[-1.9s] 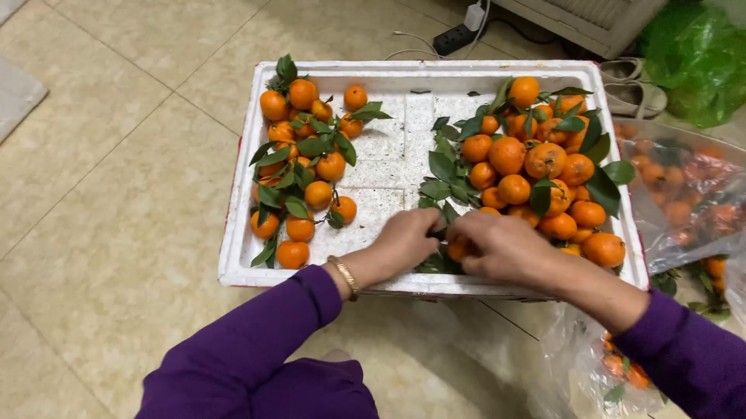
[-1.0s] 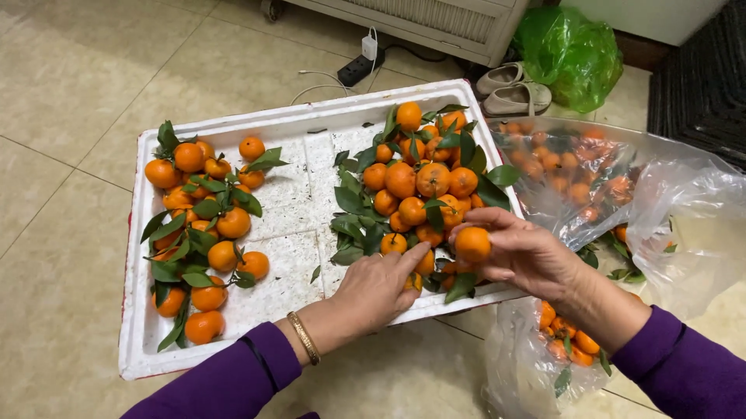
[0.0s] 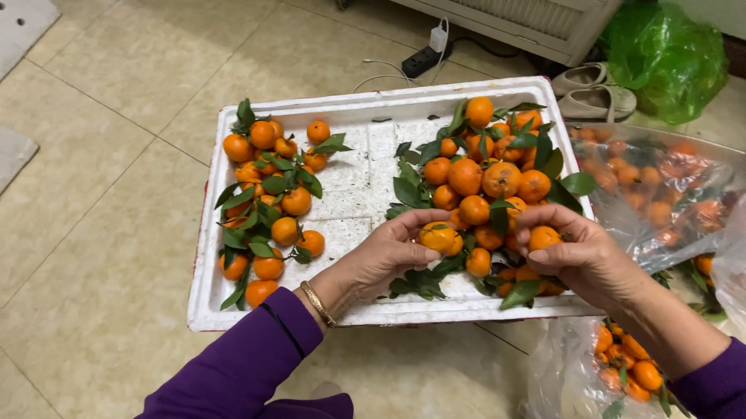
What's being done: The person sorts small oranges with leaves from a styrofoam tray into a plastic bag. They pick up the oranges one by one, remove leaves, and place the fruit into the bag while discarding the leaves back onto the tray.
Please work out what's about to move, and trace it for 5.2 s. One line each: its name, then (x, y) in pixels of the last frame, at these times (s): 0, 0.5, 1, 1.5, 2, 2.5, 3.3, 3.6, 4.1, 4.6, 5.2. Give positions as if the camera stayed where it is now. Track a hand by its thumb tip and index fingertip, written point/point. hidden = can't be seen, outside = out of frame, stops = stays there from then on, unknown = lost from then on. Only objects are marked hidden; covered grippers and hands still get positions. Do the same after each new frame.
small round mandarin: (543, 241) (644, 231) hidden hidden hidden hidden hidden hidden hidden hidden hidden
yellowish flat mandarin: (438, 237) (446, 239) (695, 299) (657, 339) (657, 339) (657, 339) (657, 339) (657, 339) hidden hidden hidden
small mandarin with stem and leaf: (479, 262) (479, 262) (481, 257) (484, 251) (486, 244) (506, 237) hidden hidden hidden hidden hidden
smooth medium mandarin: (473, 209) (473, 209) (473, 209) (473, 209) (473, 209) (473, 209) (473, 209) (479, 213) (475, 198) (461, 193) (447, 195)
large mandarin with leaf: (509, 212) (509, 212) (509, 212) (509, 212) (509, 212) (509, 212) (509, 212) (516, 214) (522, 217) (507, 194) (485, 206)
left hand: (438, 255)/(449, 217) (445, 258)/(451, 222) (672, 271)/(628, 198) (465, 268)/(486, 261) (471, 263)/(485, 210) (480, 210)/(492, 234) (471, 204)/(485, 192) (483, 234)/(479, 206) (487, 207)/(482, 189) (458, 171)/(480, 172) (456, 215)/(466, 166)
right hand: (536, 259)/(522, 224) (615, 216)/(615, 193) (685, 327)/(665, 290) (654, 302)/(658, 286) (557, 271)/(537, 228) (517, 246)/(503, 228) (657, 276)/(650, 262) (513, 247)/(526, 216) (524, 229)/(520, 198) (532, 186)/(496, 190) (486, 233)/(484, 180)

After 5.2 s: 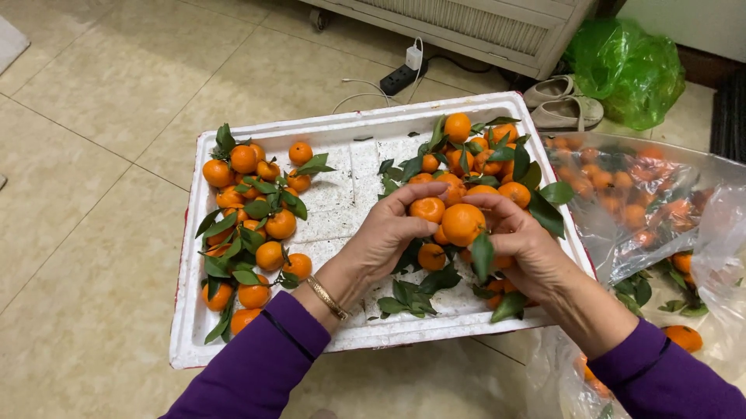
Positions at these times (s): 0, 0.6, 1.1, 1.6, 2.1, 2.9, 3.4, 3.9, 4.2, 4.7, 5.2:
large mandarin with leaf: (463, 223) (357, 189) (261, 191) (274, 159) stops
small round mandarin: hidden hidden (466, 203) (454, 208) (369, 200) (228, 187) stops
medium mandarin with stem: hidden hidden hidden hidden hidden (477, 239) (391, 203) (356, 216) (341, 210) (198, 176) (222, 186)
large scarred mandarin: (479, 199) (479, 199) (479, 199) (479, 199) (479, 199) (479, 199) (479, 199) (479, 207) (491, 206) (546, 287) (607, 377)
left hand: (437, 232)/(443, 183) (382, 204)/(372, 178) (273, 202)/(256, 177) (397, 203)/(397, 172) (254, 199)/(252, 192) (456, 263)/(470, 213) (409, 219)/(405, 185) (354, 187)/(364, 199) (345, 190)/(347, 189) (221, 178)/(200, 163) (261, 198)/(249, 178)
right hand: (467, 248)/(462, 195) (407, 229)/(407, 168) (468, 229)/(457, 153) (470, 183)/(438, 187) (495, 237)/(489, 234) (505, 240)/(468, 222) (521, 207)/(518, 184) (488, 225)/(476, 182) (521, 198)/(483, 190) (626, 362)/(631, 348) (614, 229)/(604, 211)

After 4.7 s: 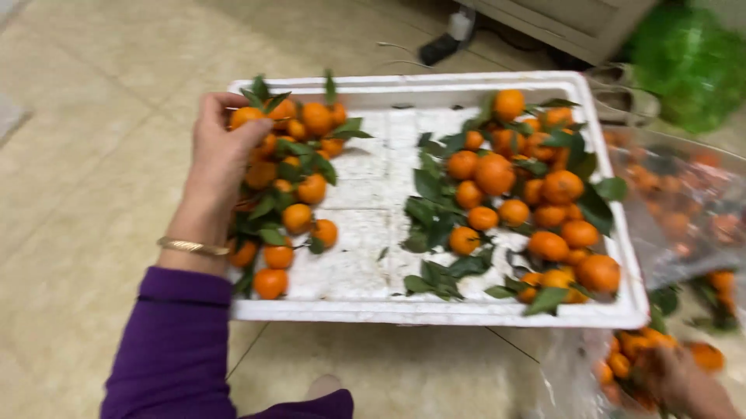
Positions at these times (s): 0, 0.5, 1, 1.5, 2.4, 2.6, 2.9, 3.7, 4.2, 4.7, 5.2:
medium mandarin with stem: (247, 120) (270, 136) (288, 149) stops
large scarred mandarin: (596, 279) (644, 376) (644, 376) (644, 376) (644, 376) (644, 376) (644, 376) (644, 376) (644, 376) hidden hidden
small mandarin with short stem: (464, 240) (464, 240) (476, 222) (459, 208) (416, 203) (415, 204) (414, 238) hidden hidden hidden hidden
yellowish mandarin with leaf: (513, 213) (513, 213) (513, 205) (513, 199) (497, 206) (495, 207) (488, 204) (240, 183) (248, 214) (254, 239) (254, 239)
large blemished mandarin with leaves: (493, 173) (493, 173) (493, 173) (493, 173) (493, 173) (493, 173) (493, 173) (493, 164) (503, 192) (484, 204) (484, 221)
left hand: (270, 124)/(251, 106) (303, 153)/(292, 131) (422, 218)/(443, 176) (466, 233)/(469, 186) (403, 178)/(433, 186) (406, 186)/(432, 188) (437, 214)/(438, 214) (257, 190)/(252, 162) (296, 225)/(276, 199) (385, 219)/(392, 168) (494, 250)/(492, 190)
right hand: (639, 366)/(647, 353) (667, 231)/(659, 211) (487, 235)/(476, 201) (528, 196)/(518, 183) (478, 220)/(501, 213) (507, 203)/(497, 206) (510, 193)/(478, 183) (500, 188)/(480, 144) (523, 210)/(494, 155) (512, 175)/(471, 202) (506, 187)/(486, 206)

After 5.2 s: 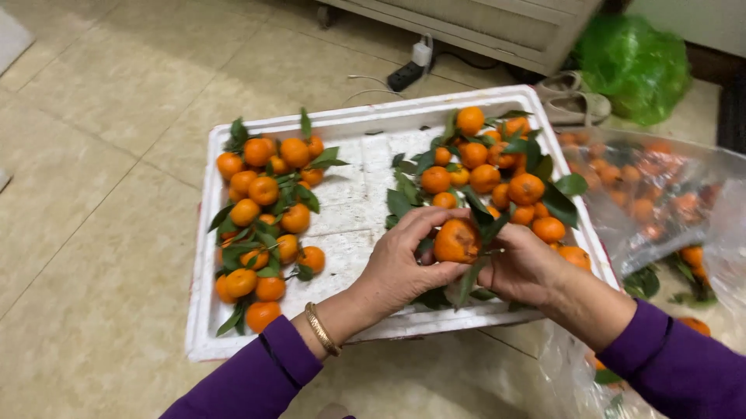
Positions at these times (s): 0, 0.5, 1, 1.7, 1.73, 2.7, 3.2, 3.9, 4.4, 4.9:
large blemished mandarin with leaves: (457, 241) (693, 326) hidden hidden hidden hidden hidden hidden hidden hidden
small smooth mandarin: (443, 203) (443, 203) (443, 203) (443, 212) (446, 212) (358, 230) (396, 254) (410, 272) (405, 250) (408, 263)
deep orange mandarin with stem: (435, 179) (435, 179) (435, 179) (435, 179) (435, 179) (425, 185) (435, 220) (444, 224) (435, 230) (433, 227)
left hand: (469, 269)/(459, 211) (469, 277)/(469, 236) (458, 259)/(460, 231) (445, 217)/(438, 208) (444, 219)/(437, 208) (357, 207)/(365, 206) (427, 238)/(420, 203) (433, 242)/(430, 229) (441, 258)/(430, 207) (426, 233)/(427, 208)
right hand: (472, 206)/(457, 226) (672, 330)/(674, 311) (612, 334)/(598, 297) (522, 195)/(517, 187) (514, 195)/(509, 188) (438, 200)/(432, 177) (444, 244)/(427, 190) (440, 248)/(444, 197) (448, 238)/(439, 207) (458, 239)/(452, 204)

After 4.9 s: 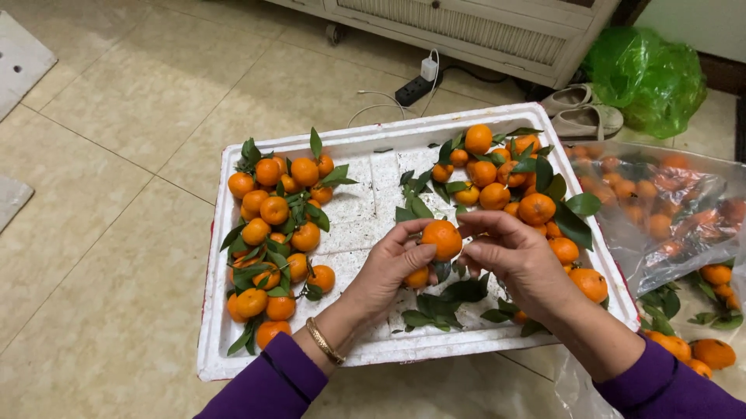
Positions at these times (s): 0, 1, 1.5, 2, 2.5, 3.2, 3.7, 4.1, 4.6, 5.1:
small smooth mandarin: (416, 276) (421, 281) (428, 265) hidden hidden hidden hidden hidden hidden hidden
deep orange mandarin with stem: (441, 240) (442, 254) (451, 250) hidden hidden (344, 263) stops
mandarin with two long leaves: (536, 208) (536, 208) (536, 208) (536, 208) (530, 209) (573, 226) (588, 229) (614, 235) (633, 245) (654, 268)
small mandarin with leaf: (493, 237) (493, 237) (493, 237) (493, 237) (493, 237) (493, 237) (495, 237) (511, 230) (472, 224) (439, 241)
left hand: (434, 247)/(434, 221) (433, 247)/(445, 232) (468, 281)/(436, 215) (286, 257)/(270, 224) (303, 267)/(295, 224) (365, 290)/(358, 252) (496, 252)/(486, 232) (507, 247)/(507, 215) (459, 214)/(469, 206) (459, 230)/(447, 226)
right hand: (465, 252)/(460, 217) (465, 246)/(457, 233) (463, 250)/(454, 233) (557, 211)/(547, 198) (525, 226)/(533, 194) (580, 255)/(565, 184) (593, 257)/(576, 195) (614, 238)/(606, 204) (641, 214)/(631, 228) (608, 244)/(601, 237)

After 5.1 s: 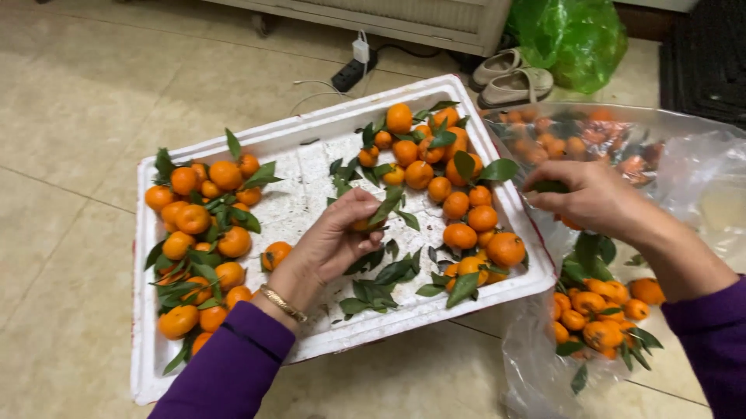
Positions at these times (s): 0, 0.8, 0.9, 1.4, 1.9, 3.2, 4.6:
mandarin with two long leaves: (570, 218) (523, 240) (532, 231) (510, 245) hidden (661, 299) hidden
small mandarin with leaf: (362, 222) (270, 297) stops
flat deep orange mandarin: (459, 236) (465, 221) (457, 222) (457, 218) (437, 222) (655, 270) hidden
small yellowish mandarin with leaves: hidden hidden hidden hidden (418, 250) (395, 229) hidden
left hand: (381, 208)/(371, 207) (482, 237)/(468, 202) (476, 235)/(461, 208) (464, 233)/(455, 213) (426, 214)/(435, 217) (398, 209)/(395, 209) (450, 252)/(464, 227)
right hand: (527, 201)/(521, 195) (484, 232)/(471, 198) (491, 227)/(473, 192) (471, 232)/(458, 202) (451, 246)/(426, 197) (718, 258)/(655, 250) (548, 265)/(527, 226)

